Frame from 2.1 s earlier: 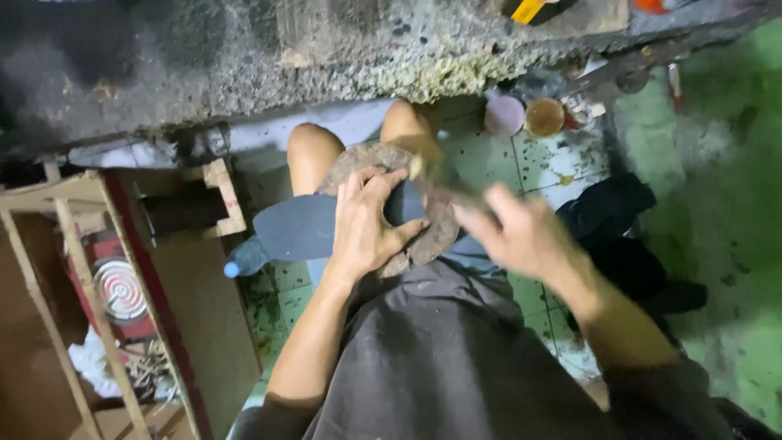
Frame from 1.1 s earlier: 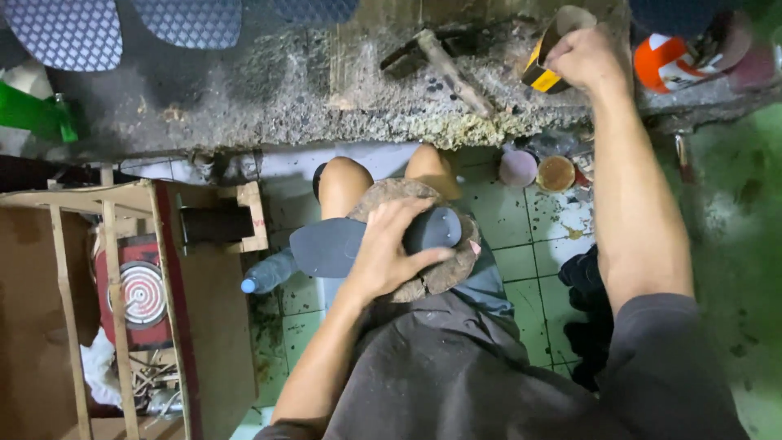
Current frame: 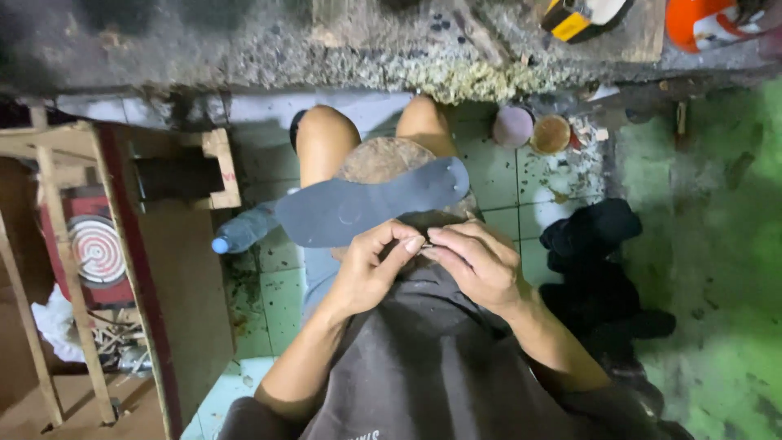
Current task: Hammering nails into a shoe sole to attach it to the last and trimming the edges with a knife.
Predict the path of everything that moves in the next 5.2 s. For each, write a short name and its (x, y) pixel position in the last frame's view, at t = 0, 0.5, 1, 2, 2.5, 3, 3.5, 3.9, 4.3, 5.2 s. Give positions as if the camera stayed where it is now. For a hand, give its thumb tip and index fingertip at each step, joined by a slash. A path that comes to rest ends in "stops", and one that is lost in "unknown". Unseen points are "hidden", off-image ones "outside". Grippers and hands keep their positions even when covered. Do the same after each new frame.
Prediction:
wooden-handled hammer: (477, 31) (477, 31) (477, 31) (470, 24) (485, 214) (592, 313) (477, 23) (466, 7) stops
dark shoe sole: (370, 205) (370, 205) (362, 207) (360, 202) (363, 202) (360, 208) (362, 209) (353, 209) (352, 211) (360, 212)
small metal nail: (425, 246) (442, 248) (439, 217) stops
left hand: (417, 237)/(424, 243) (429, 229)/(433, 230) (417, 214)/(414, 170) (430, 208)/(402, 155) (426, 211)/(407, 157) (427, 212)/(405, 160) (441, 210)/(415, 157) (416, 190)/(409, 163) (437, 228)/(421, 161) (433, 208)/(430, 176)
right hand: (431, 241)/(428, 229) (443, 229)/(440, 228) (443, 197)/(439, 194) (464, 32)/(458, 32) (487, 253)/(486, 253) (541, 305)/(521, 294) (477, 46)/(499, 67) outside outside/(588, 12) outside

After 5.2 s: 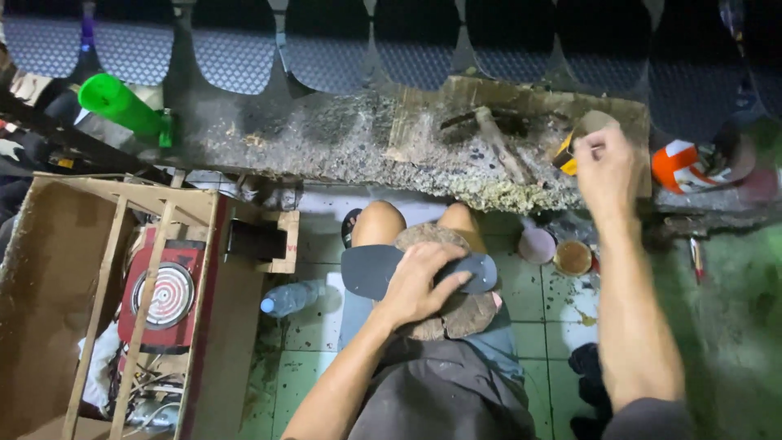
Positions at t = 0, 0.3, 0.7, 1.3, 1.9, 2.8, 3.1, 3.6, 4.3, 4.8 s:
wooden-handled hammer: (497, 139) (497, 139) (497, 139) (497, 139) (506, 149) (496, 291) (486, 302) (507, 130) (502, 148) (502, 148)
dark shoe sole: (409, 271) (416, 275) (420, 269) (407, 267) (412, 266) (415, 267) (417, 269) (427, 270) (468, 283) (629, 360)
left hand: (466, 276)/(466, 253) (456, 267)/(463, 241) (460, 301)/(461, 238) (455, 297)/(457, 236) (455, 295)/(450, 229) (455, 294)/(449, 226) (455, 294)/(450, 228) (458, 296)/(454, 238) (469, 300)/(465, 236) (577, 368)/(580, 298)
right hand: (579, 145)/(579, 150) (472, 252)/(471, 237) (492, 258)/(489, 253) (471, 271)/(467, 267) (485, 147)/(502, 136) (508, 322)/(514, 324) (498, 341)/(515, 347) (510, 153)/(522, 147) (465, 264)/(472, 267) (560, 392)/(624, 361)

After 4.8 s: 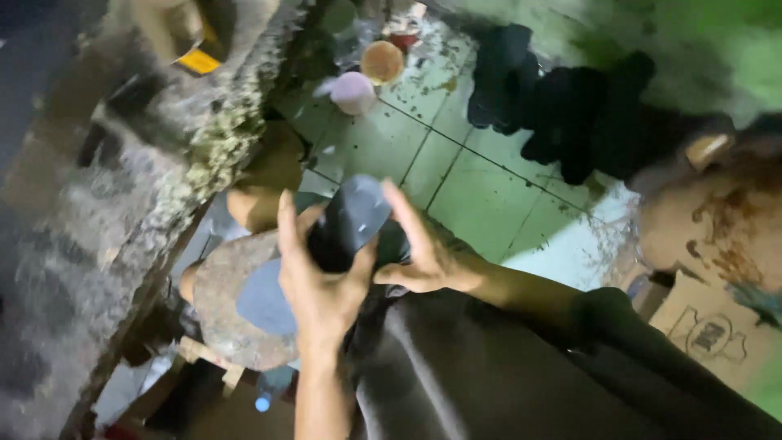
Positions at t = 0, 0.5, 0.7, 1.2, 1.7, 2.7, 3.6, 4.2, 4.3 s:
dark shoe sole: (320, 251) (476, 185) (518, 146) (501, 43) hidden hidden hidden hidden hidden
left hand: (367, 242)/(293, 202) (460, 168)/(418, 151) (435, 205)/(427, 193) (424, 210)/(420, 198) (408, 254)/(404, 236) (94, 347)/(137, 277) (238, 322)/(197, 296) (243, 316)/(191, 288) (251, 315)/(198, 284)
right hand: (374, 279)/(385, 187) (465, 194)/(492, 188) (513, 147)/(519, 149) (469, 208)/(467, 212) (407, 159)/(400, 160) (293, 366)/(299, 359) (256, 297)/(237, 262) (233, 283)/(239, 270) (212, 253)/(211, 243)

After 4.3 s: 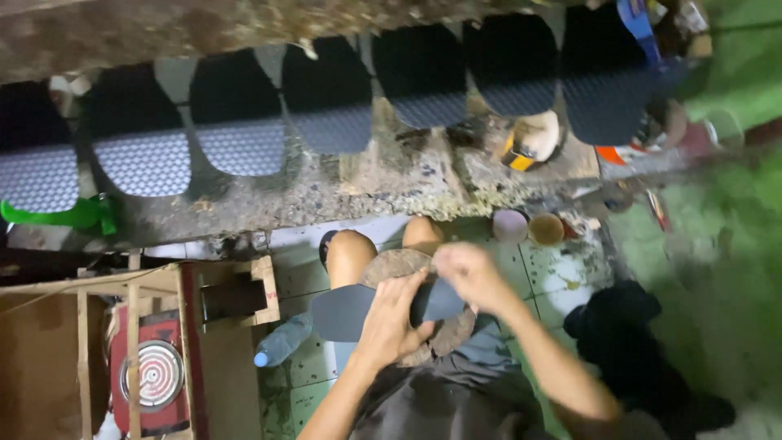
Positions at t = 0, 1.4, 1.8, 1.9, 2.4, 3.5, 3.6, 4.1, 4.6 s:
right hand: (440, 258)/(442, 251) (517, 151)/(518, 149) (524, 143)/(526, 138) (526, 136)/(526, 141) (495, 133)/(497, 147) (448, 143)/(447, 127) (452, 146)/(444, 132) (450, 198)/(448, 198) (448, 285)/(449, 282)

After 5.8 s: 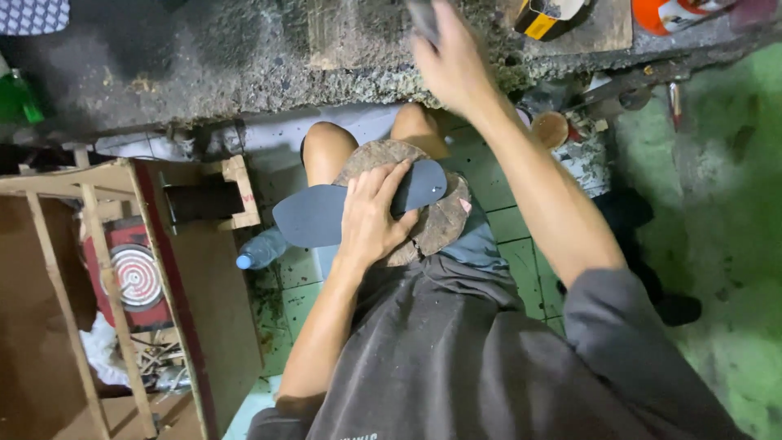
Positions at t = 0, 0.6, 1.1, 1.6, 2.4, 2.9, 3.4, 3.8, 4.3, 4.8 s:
wooden-handled hammer: (424, 22) (497, 188) (525, 283) (484, 206) (435, 18) (440, 40) stops
left hand: (412, 210)/(405, 162) (412, 213)/(408, 167) (411, 213)/(407, 165) (414, 213)/(410, 165) (444, 195)/(419, 153) (425, 206)/(418, 153) (436, 216)/(418, 155) (422, 219)/(418, 166) (415, 225)/(417, 173) (415, 221)/(418, 171)
right hand: (420, 42)/(422, 2) (502, 221)/(516, 218) (528, 279)/(521, 265) (478, 233)/(487, 232) (432, 41)/(450, 46) outside unknown

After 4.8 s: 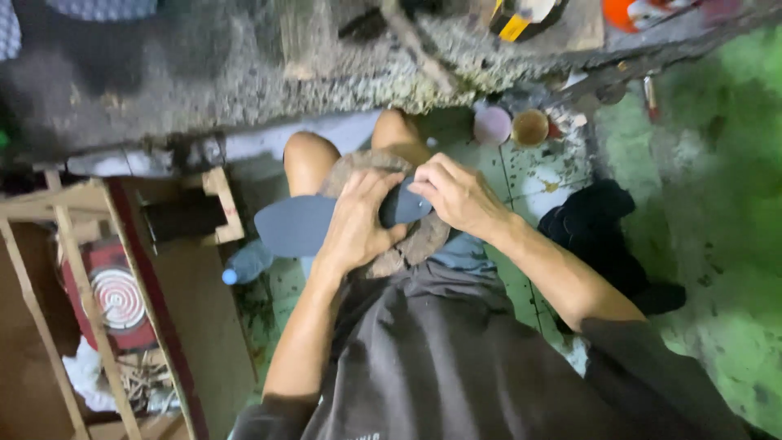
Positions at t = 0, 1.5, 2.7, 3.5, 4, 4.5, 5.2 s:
wooden-handled hammer: (413, 42) (470, 158) (450, 33) (450, 33) (431, 18) (502, 201) (553, 275)
left hand: (402, 223)/(402, 173) (423, 184)/(417, 177) (417, 193)/(410, 170) (409, 229)/(404, 171) (416, 222)/(404, 170) stops
right hand: (414, 181)/(416, 175) (473, 172)/(473, 152) (422, 174)/(418, 168) (416, 192)/(421, 188) (438, 38)/(454, 26) (491, 205)/(478, 205) (490, 262)/(499, 257)

